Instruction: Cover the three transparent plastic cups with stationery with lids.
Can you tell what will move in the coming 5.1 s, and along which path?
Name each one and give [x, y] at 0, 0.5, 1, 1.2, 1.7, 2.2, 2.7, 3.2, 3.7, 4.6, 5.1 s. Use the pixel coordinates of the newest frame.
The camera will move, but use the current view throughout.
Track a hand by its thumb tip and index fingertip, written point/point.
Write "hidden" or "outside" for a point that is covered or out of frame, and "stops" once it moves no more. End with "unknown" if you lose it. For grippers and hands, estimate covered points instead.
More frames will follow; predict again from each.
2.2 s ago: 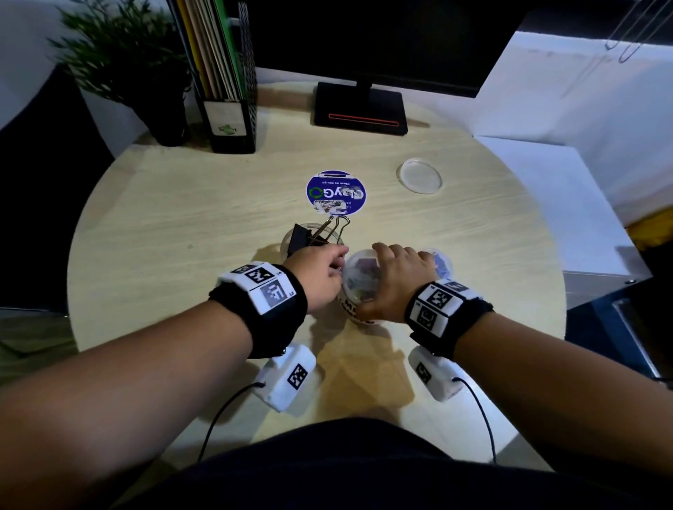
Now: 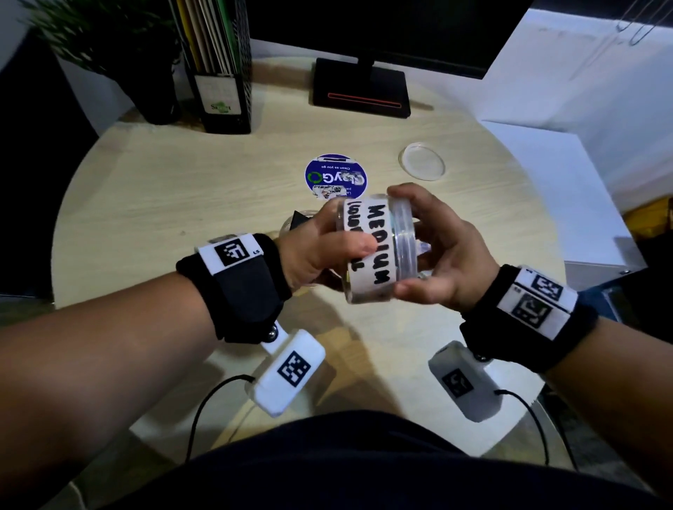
clear lidded cup labeled MEDIUM with colorful clips: hidden [377, 263] [357, 250] [355, 261] [366, 264] [357, 278] [358, 272] [375, 244] [369, 254] [373, 262] [377, 254]

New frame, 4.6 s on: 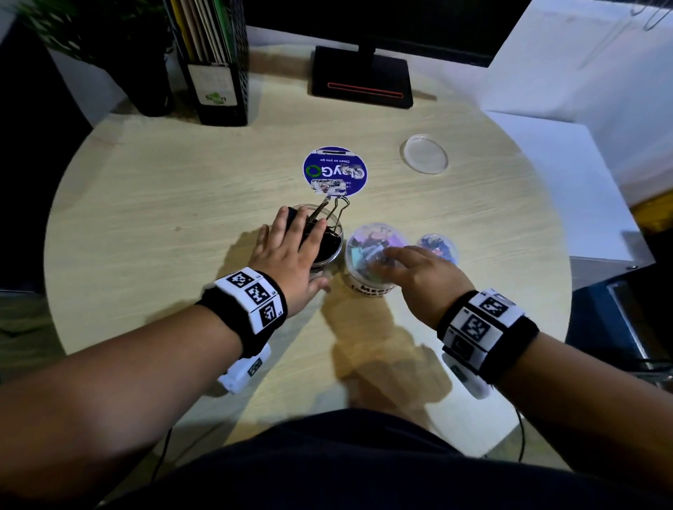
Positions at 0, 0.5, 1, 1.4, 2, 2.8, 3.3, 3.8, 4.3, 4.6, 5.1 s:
clear cup labeled LARGE with black binder clips: [321, 242] [321, 242] [321, 242] [321, 242] [321, 242] [317, 264] [340, 329] [338, 337] [339, 341] stops
round clear plastic lid: [425, 154] [425, 154] [425, 154] [425, 154] [426, 179] [397, 237] stops
left hand: [333, 276]/[322, 213] [335, 271]/[328, 211] [417, 309]/[413, 237] [434, 270]/[422, 217] [440, 285]/[422, 212] [326, 296]/[308, 214] [352, 349]/[345, 264] [329, 339]/[335, 286] [337, 324]/[348, 267] [306, 323]/[333, 295] [331, 329]/[336, 305]
right hand: [410, 288]/[377, 273] [382, 280]/[376, 262] [456, 271]/[430, 245] [461, 204]/[456, 177] [443, 199]/[434, 194] [407, 286]/[404, 263] [372, 329]/[367, 319] [370, 340]/[357, 327] [381, 298]/[366, 292] [360, 306]/[356, 305] [365, 286]/[370, 266]

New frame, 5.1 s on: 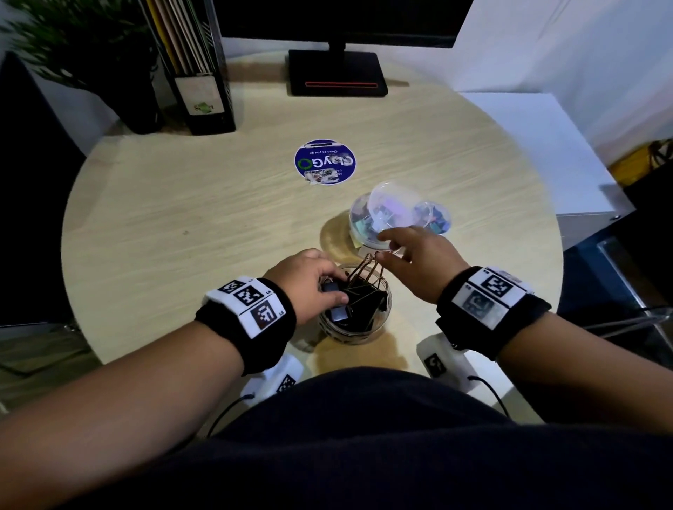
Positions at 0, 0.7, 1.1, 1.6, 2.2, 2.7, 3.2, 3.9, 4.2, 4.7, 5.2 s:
clear cup labeled LARGE with black binder clips: [355, 309] [354, 306] [355, 305] [355, 306] [355, 305] [358, 303] [358, 294] [361, 294] [357, 293] [354, 293] [355, 301]
large black binder clip: hidden hidden hidden hidden hidden [377, 277] [397, 266] [406, 263] [406, 300] stops
left hand: [347, 298]/[347, 278] [343, 302]/[340, 291] [335, 298]/[340, 275] [351, 277]/[351, 272] [353, 283]/[352, 262] [361, 302]/[350, 277] [356, 313]/[348, 276] [355, 290]/[368, 266] [360, 291]/[359, 246] [336, 281]/[338, 260] [342, 294]/[336, 280]
right hand: [372, 253]/[373, 237] [399, 230]/[408, 225] [406, 237]/[403, 232] [378, 268]/[371, 249] [376, 293]/[380, 286] [388, 291]/[371, 278] [386, 241]/[391, 238] [419, 243]/[412, 249] [418, 281]/[410, 285] [374, 263]/[371, 258] [391, 240]/[400, 248]

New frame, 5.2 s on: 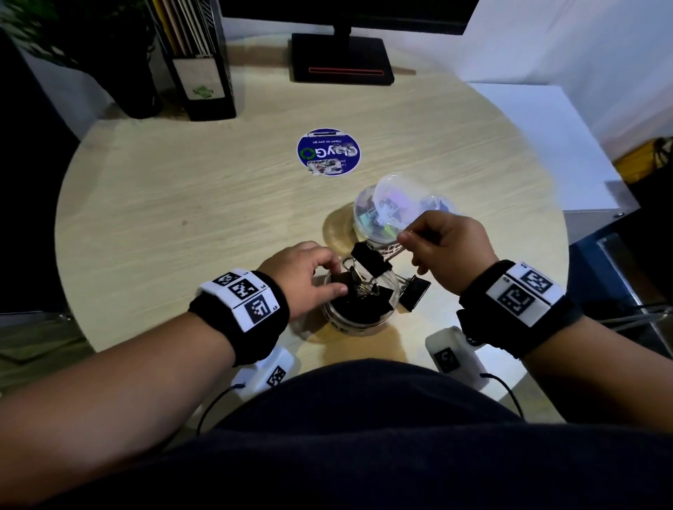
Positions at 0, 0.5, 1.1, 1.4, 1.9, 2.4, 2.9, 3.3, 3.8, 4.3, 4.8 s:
clear cup labeled LARGE with black binder clips: [360, 297] [360, 299] [359, 299] [360, 298] [360, 297] [360, 296] [361, 296] [362, 298] [362, 287] stops
large black binder clip: [371, 258] [368, 251] [353, 280] [358, 269] [354, 288] [357, 267] [349, 274] [356, 280] [384, 273] [450, 265] hidden
left hand: [346, 289]/[340, 274] [351, 290]/[341, 267] [344, 291]/[339, 264] [346, 291]/[337, 268] [335, 284]/[350, 264] [344, 288]/[345, 269] [340, 295]/[347, 238] [354, 296]/[357, 261] [348, 276]/[352, 240] [349, 275]/[353, 241] [358, 281]/[368, 258]
right hand: [398, 235]/[408, 243] [407, 229]/[403, 236] [387, 251]/[380, 255] [396, 261]/[392, 261] [390, 263]/[386, 263] [397, 253]/[393, 254] [389, 257]/[387, 261] [364, 293]/[388, 274] [369, 289]/[380, 252] [450, 239]/[450, 228] [388, 255]/[381, 242]

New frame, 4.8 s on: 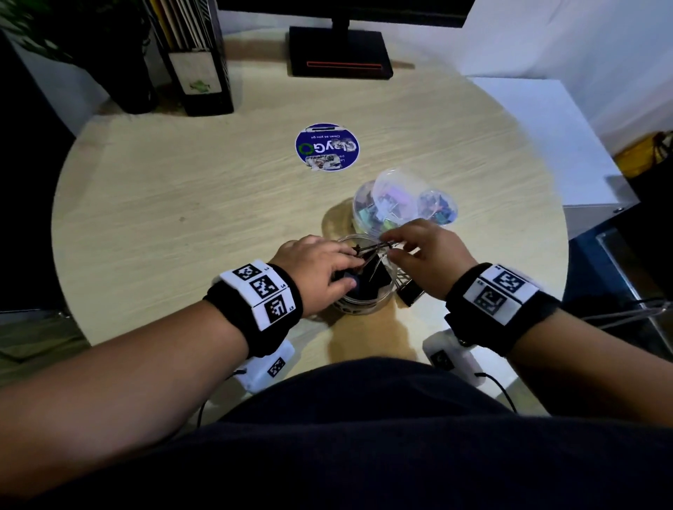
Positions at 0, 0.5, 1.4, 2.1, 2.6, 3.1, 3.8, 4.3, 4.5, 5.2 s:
large black binder clip: hidden [367, 266] [336, 249] [339, 254] [339, 256] [340, 256] [340, 256] [340, 256] [340, 255] [360, 260]
left hand: [357, 277]/[368, 254] [363, 284]/[358, 258] [335, 235]/[338, 244] [344, 242]/[342, 251] [345, 246]/[344, 253] [347, 247]/[347, 253] [347, 247]/[345, 254] [346, 247]/[345, 254] [345, 245]/[343, 253] [359, 274]/[359, 247]
right hand: [387, 251]/[380, 238] [385, 237]/[388, 235] [382, 249]/[365, 246] [371, 278]/[357, 269] [379, 269]/[365, 261] [387, 262]/[375, 237] [383, 255]/[380, 243] [370, 265]/[361, 250] [372, 268]/[352, 271] [384, 243]/[395, 251]

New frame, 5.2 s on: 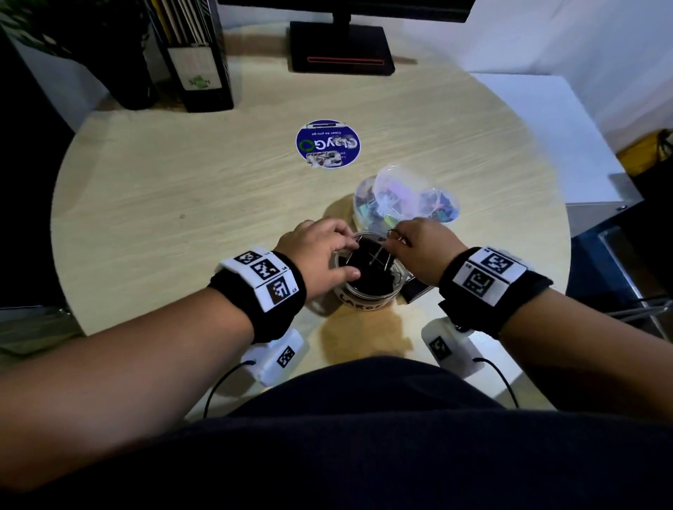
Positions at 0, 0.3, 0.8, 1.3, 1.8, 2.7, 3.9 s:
large black binder clip: [414, 289] [414, 289] [414, 289] [414, 289] [417, 285] [380, 272] hidden
left hand: [359, 272]/[359, 245] [364, 278]/[366, 244] [367, 282]/[364, 256] [375, 287]/[372, 252] [348, 260]/[352, 232] [339, 252]/[349, 236] [333, 264]/[325, 264]
right hand: [385, 241]/[396, 248] [375, 257]/[373, 245] [376, 273]/[372, 252] [407, 248]/[386, 244] [402, 297]/[412, 280] [376, 280]/[370, 265] [417, 270]/[421, 255]

